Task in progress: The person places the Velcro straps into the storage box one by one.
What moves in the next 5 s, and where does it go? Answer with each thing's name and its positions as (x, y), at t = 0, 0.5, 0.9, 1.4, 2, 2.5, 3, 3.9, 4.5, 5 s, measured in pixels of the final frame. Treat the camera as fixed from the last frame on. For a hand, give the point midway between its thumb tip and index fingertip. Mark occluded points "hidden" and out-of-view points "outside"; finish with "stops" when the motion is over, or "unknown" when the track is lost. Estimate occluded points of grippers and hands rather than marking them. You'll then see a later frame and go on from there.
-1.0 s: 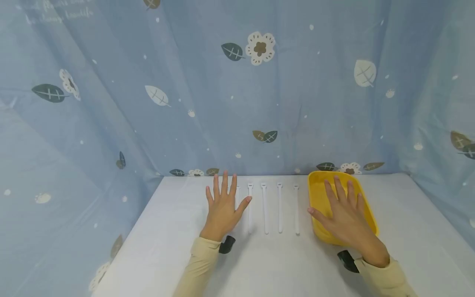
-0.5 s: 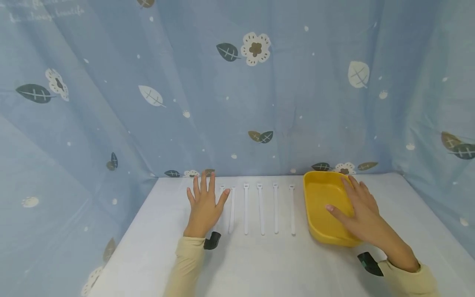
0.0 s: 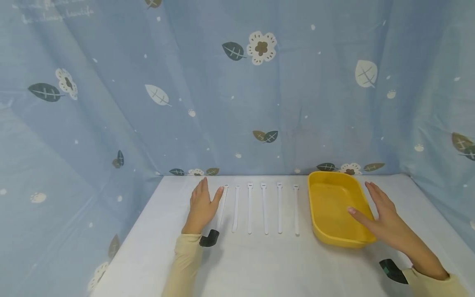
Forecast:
left hand: (211, 184) (210, 196) (212, 201) (214, 206) (216, 211) stops
right hand: (361, 196) (364, 204) (363, 211) (362, 215) stops

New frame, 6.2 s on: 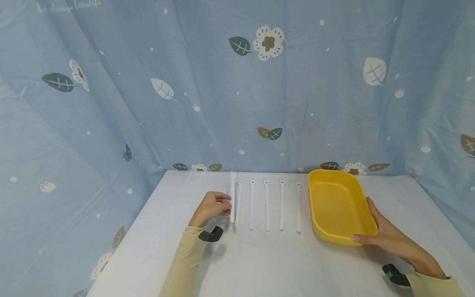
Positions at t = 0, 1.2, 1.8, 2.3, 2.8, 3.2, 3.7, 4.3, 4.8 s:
white Velcro strap: (232, 197) (250, 194) (264, 190) (274, 188) (288, 187) (301, 186) (317, 189) (332, 193) (339, 197)
left hand: (229, 205) (247, 202) (261, 198) (272, 197) (286, 196) (300, 195) (316, 197) (333, 202) (342, 205)

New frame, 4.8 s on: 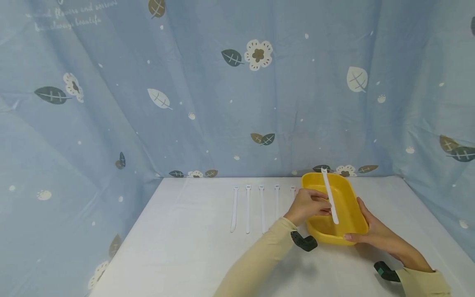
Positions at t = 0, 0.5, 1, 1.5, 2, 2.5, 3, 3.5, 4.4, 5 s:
white Velcro strap: (330, 196) (336, 200) (339, 204) (341, 208) (342, 211) stops
left hand: (332, 205) (338, 208) (342, 212) (344, 217) (345, 222) stops

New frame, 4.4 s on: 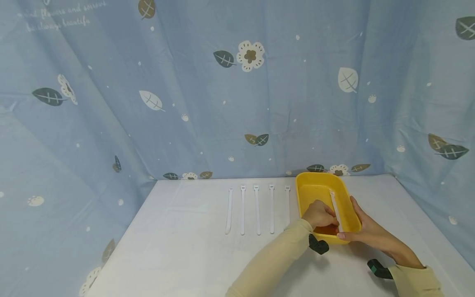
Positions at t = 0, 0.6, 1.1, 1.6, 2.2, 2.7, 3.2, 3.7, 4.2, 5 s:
left hand: (340, 224) (339, 222) (335, 214) (318, 203) (274, 190) (245, 182) (226, 180) (224, 186) (224, 191) (224, 199)

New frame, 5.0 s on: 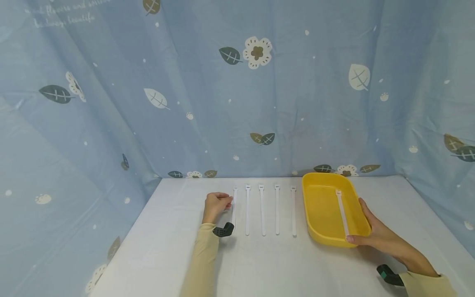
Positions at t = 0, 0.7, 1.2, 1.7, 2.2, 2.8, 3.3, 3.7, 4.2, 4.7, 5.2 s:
left hand: (228, 199) (230, 204) (232, 208) (232, 210) (232, 209) (231, 209) (229, 208) (230, 206) (231, 204) (232, 202) (235, 201)

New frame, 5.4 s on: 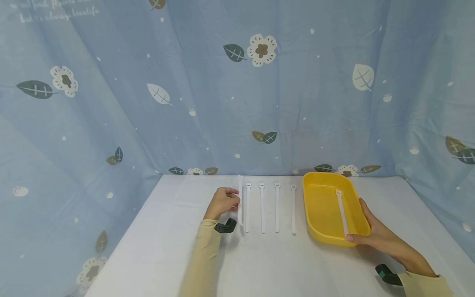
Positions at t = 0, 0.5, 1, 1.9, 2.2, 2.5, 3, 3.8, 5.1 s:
white Velcro strap: (240, 200) (243, 198) (246, 196) (261, 194) (269, 193) (277, 191) (288, 189) (308, 191) (330, 201)
left hand: (237, 198) (239, 196) (243, 194) (258, 191) (266, 189) (276, 188) (287, 186) (308, 188) (331, 199)

